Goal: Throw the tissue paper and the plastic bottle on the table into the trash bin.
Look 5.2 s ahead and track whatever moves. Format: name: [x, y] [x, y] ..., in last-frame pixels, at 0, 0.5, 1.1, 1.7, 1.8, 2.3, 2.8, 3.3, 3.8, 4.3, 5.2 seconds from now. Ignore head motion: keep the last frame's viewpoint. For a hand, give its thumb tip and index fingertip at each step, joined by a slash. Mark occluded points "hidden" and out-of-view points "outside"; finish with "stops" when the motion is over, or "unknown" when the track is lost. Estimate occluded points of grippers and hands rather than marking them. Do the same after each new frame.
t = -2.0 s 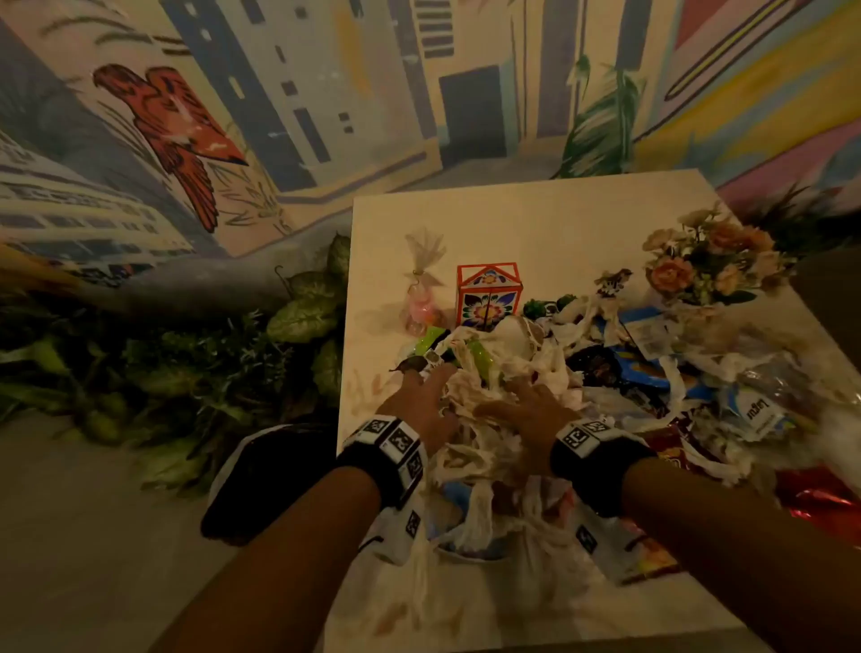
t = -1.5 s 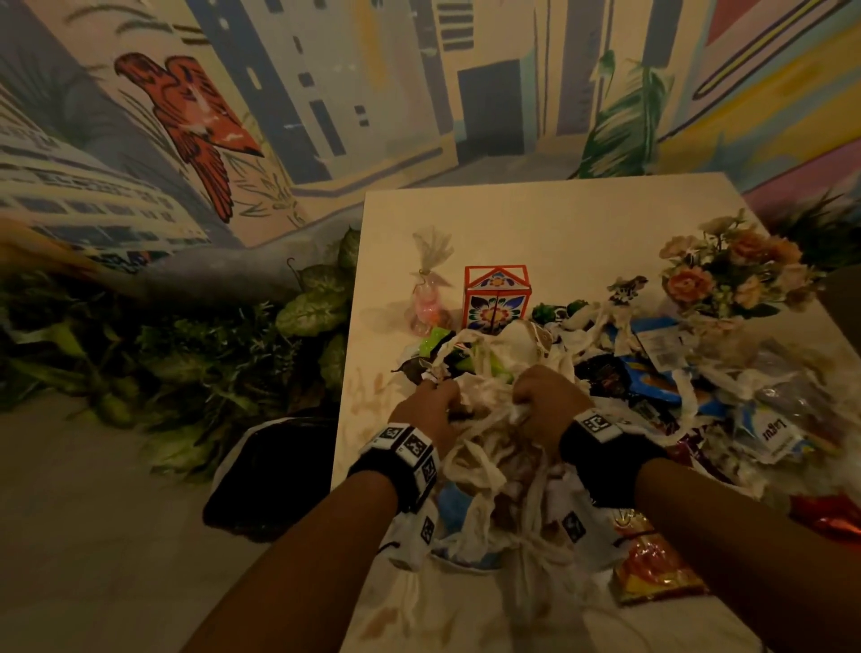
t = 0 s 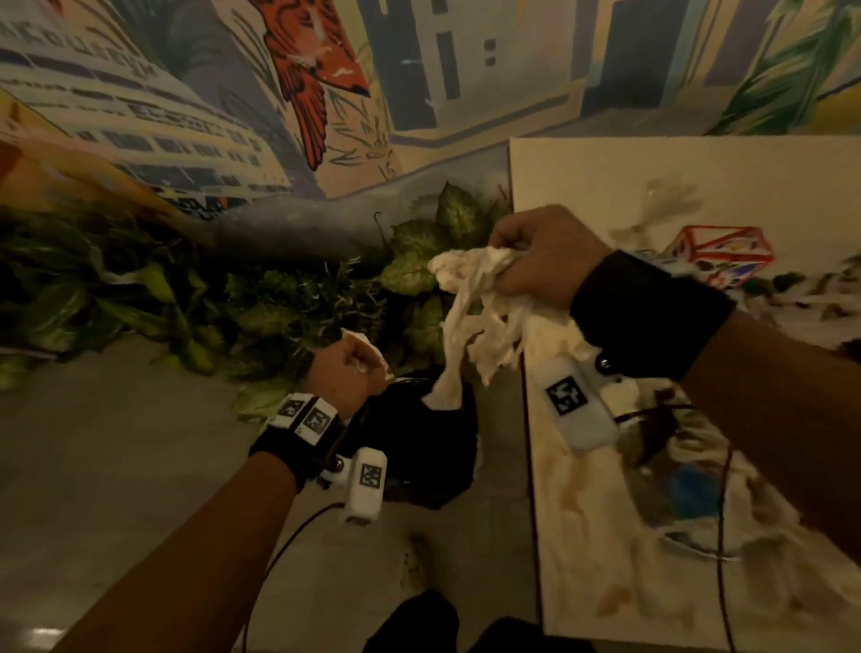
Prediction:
thin white tissue strip: [367, 349] [373, 384] [368, 394] [389, 385] stops
crumpled white tissue wad: [476, 307] [403, 397] [408, 423] [424, 426] stops
green plastic bottle: [652, 321] [652, 321] [652, 321] [652, 321] [652, 321] [652, 321] [652, 321] [682, 325] [728, 301] [762, 283] [761, 262]
shredded white tissue wad: hidden hidden hidden hidden hidden [805, 329] [805, 329] [805, 329] [837, 342] [853, 329] outside
left hand: [382, 372]/[377, 366] [364, 412]/[363, 409] [344, 446]/[349, 437] [371, 380]/[373, 374] [402, 358]/[404, 354] [624, 341]/[627, 293] [651, 349]/[671, 300] [659, 339]/[655, 297] [728, 331]/[712, 294] [743, 325]/[738, 297] [741, 314]/[733, 281]
right hand: [491, 284]/[492, 270] [410, 373]/[413, 367] [408, 402]/[410, 402] [420, 381]/[418, 375] [464, 375]/[461, 367] [736, 380]/[740, 351] [720, 419]/[695, 351] [739, 401]/[717, 372] [780, 386]/[802, 366] [809, 350]/[823, 304] [857, 278]/outside

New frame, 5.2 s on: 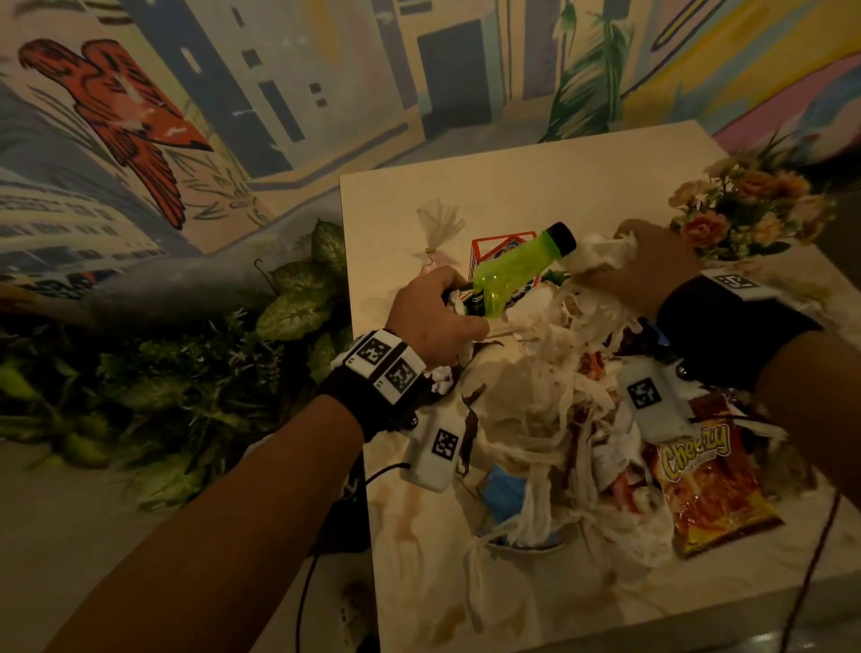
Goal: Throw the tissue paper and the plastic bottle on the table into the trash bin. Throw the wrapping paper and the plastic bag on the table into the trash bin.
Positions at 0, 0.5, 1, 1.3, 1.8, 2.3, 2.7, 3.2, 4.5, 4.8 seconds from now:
green plastic bottle: [518, 268] [415, 200] [263, 300] [226, 381] [274, 470] [285, 480] [285, 480] [285, 480] hidden hidden
shredded white tissue wad: [592, 280] [598, 121] [380, 226] [236, 305] [278, 437] [301, 460] [278, 475] [303, 485] stops
dark crumpled wrapper: hidden [454, 372] [454, 372] [454, 372] [454, 372] [454, 372] [454, 372] [454, 372] [454, 372] [486, 371]
left hand: [486, 324]/[475, 295] [401, 281]/[386, 254] [237, 359]/[232, 343] [195, 424]/[183, 411] [240, 499]/[235, 500] [248, 490]/[242, 485] [229, 491]/[226, 492] [235, 419]/[235, 419] [488, 397]/[448, 345] [477, 397]/[478, 367]
right hand: [577, 272]/[605, 249] [595, 122]/[615, 113] [384, 221]/[399, 209] [236, 286]/[245, 286] [274, 440]/[296, 421] [294, 463]/[309, 456] [271, 465]/[299, 448] [291, 407]/[301, 398] [557, 443]/[532, 392] [562, 419]/[551, 414]

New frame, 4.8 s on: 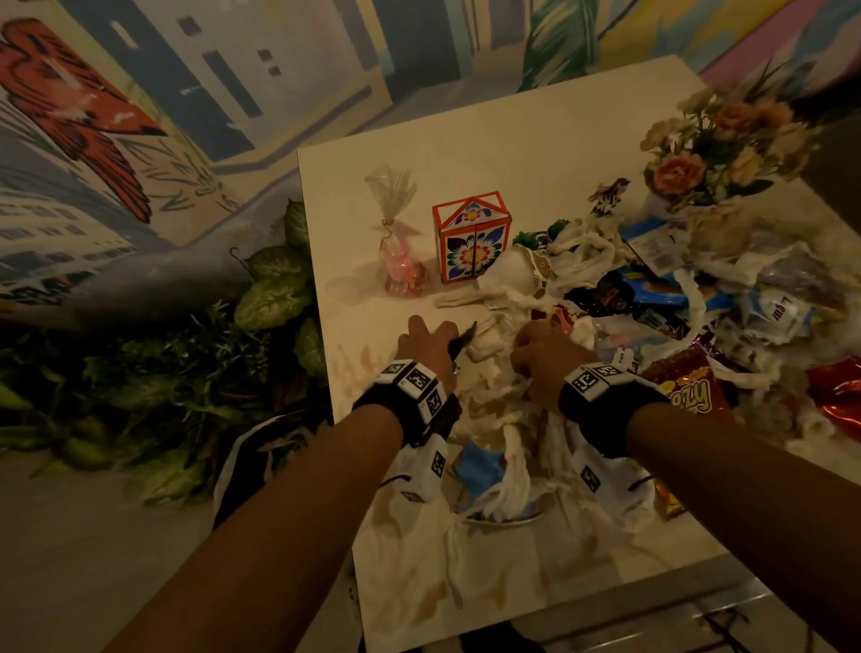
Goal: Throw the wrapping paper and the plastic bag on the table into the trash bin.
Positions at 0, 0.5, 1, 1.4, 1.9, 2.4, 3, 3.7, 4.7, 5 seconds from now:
dark crumpled wrapper: [460, 345] [461, 346] [426, 300] [378, 304] [268, 351] [216, 432] [256, 459] hidden hidden hidden
long white tissue wad: [498, 377] [515, 355] [567, 294] [526, 207] [339, 259] [225, 399] [288, 456] [296, 469] stops
left hand: [450, 372]/[450, 341] [452, 346]/[449, 351] [426, 293]/[429, 279] [360, 298]/[365, 283] [233, 337]/[235, 331] [185, 427]/[176, 431] [244, 472]/[245, 470] [190, 426]/[193, 423] [475, 471]/[474, 393] [512, 551]/[503, 427]
right hand: [538, 388]/[524, 384] [550, 336]/[560, 326] [584, 235]/[571, 239] [537, 116]/[534, 147] [316, 193]/[318, 207] [213, 360]/[203, 372] [281, 433]/[279, 438] [227, 447]/[242, 435] [567, 475]/[537, 416] [598, 550]/[551, 447]

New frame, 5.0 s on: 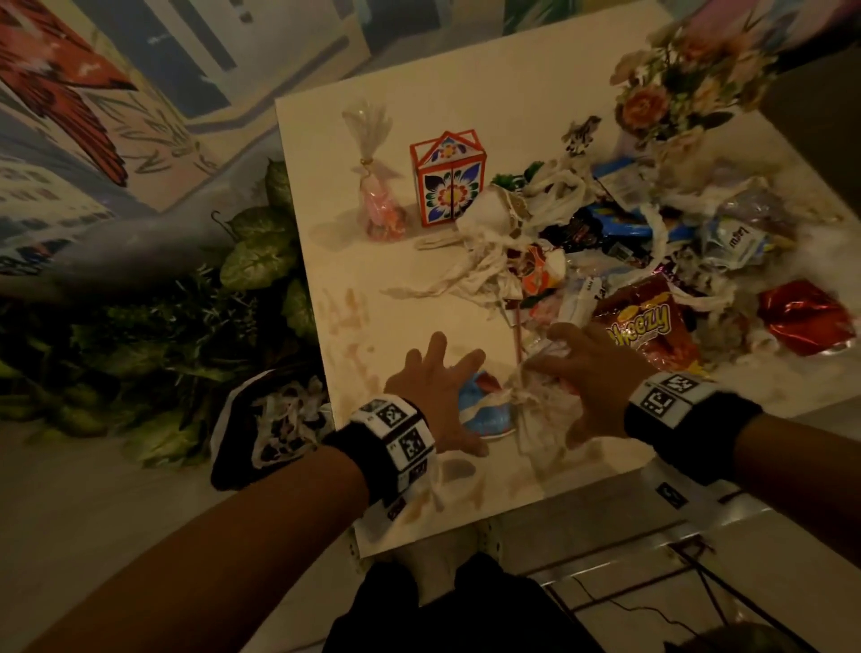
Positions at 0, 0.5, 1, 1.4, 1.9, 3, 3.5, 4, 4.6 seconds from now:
flattened blue paper cup: [484, 405] [479, 396] [476, 372] [468, 314] [431, 267] [397, 231] [208, 329] [252, 407] [267, 427]
twisted white tissue wad: [545, 411] [531, 401] [551, 342] [562, 296] [508, 350] [531, 211] [362, 268] [225, 388] [262, 416]
left hand: [487, 455]/[480, 352] [475, 415]/[459, 372] [459, 386]/[452, 365] [452, 332]/[449, 307] [427, 285]/[420, 255] [392, 264]/[380, 222] [194, 348]/[186, 323] [226, 417]/[224, 407] [217, 414]/[218, 409]
right hand: [564, 450]/[523, 366] [552, 382]/[540, 368] [547, 326]/[544, 321] [567, 263]/[557, 259] [506, 341]/[487, 323] [557, 166]/[536, 167] [359, 229]/[344, 229] [238, 354]/[216, 359] [266, 404]/[269, 399]

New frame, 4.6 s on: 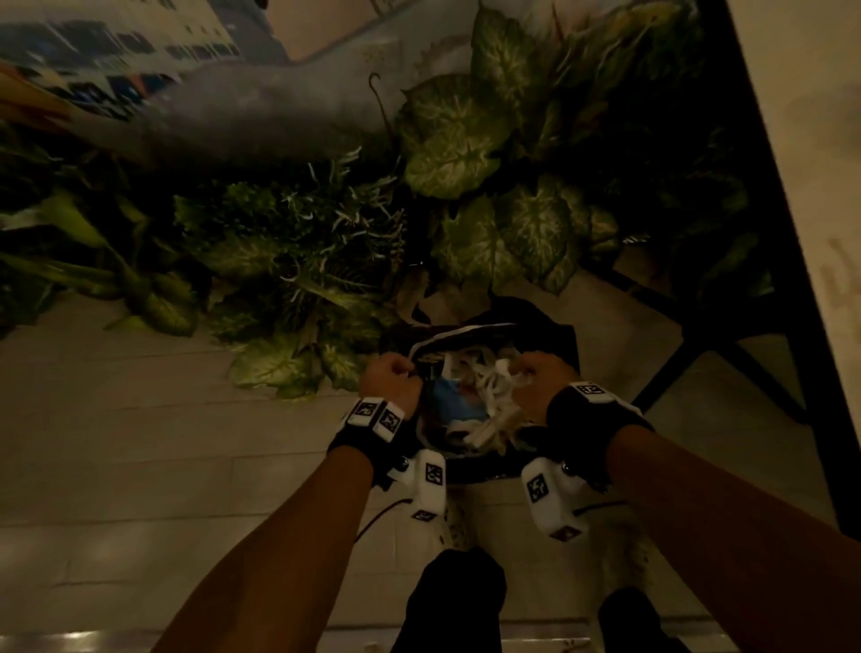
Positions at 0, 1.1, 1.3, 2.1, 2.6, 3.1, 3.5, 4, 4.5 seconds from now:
ragged white tissue wad: outside outside outside outside outside outside hidden [828, 275] [493, 377]
flattened red and orange paper cup: outside outside outside outside outside outside hidden hidden [622, 334]
left hand: [411, 377]/[412, 370] outside outside outside outside outside unknown
right hand: [513, 389]/[506, 379] outside outside outside outside outside unknown

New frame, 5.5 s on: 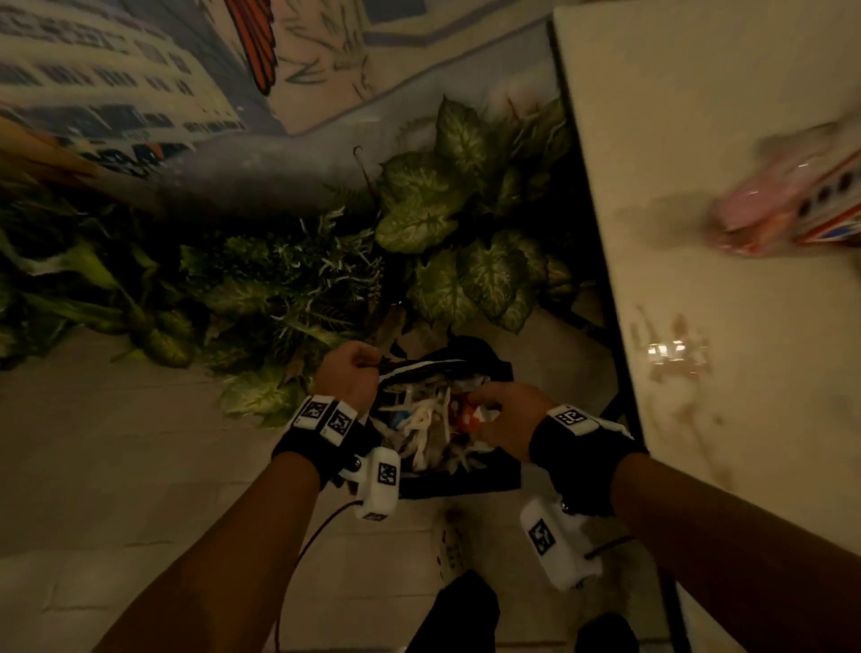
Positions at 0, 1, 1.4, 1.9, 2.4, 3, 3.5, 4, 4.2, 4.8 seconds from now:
red and white wrapping paper: outside outside outside outside outside outside outside outside outside [418, 340]
Cheezy plastic snack bag: outside outside outside outside outside outside outside outside outside [659, 334]
left hand: [369, 373]/[382, 361] outside outside outside outside outside outside outside [860, 246]/outside [372, 325]/[382, 298]
right hand: [466, 422]/[462, 400] outside outside outside outside outside outside outside outside [658, 267]/[667, 241]

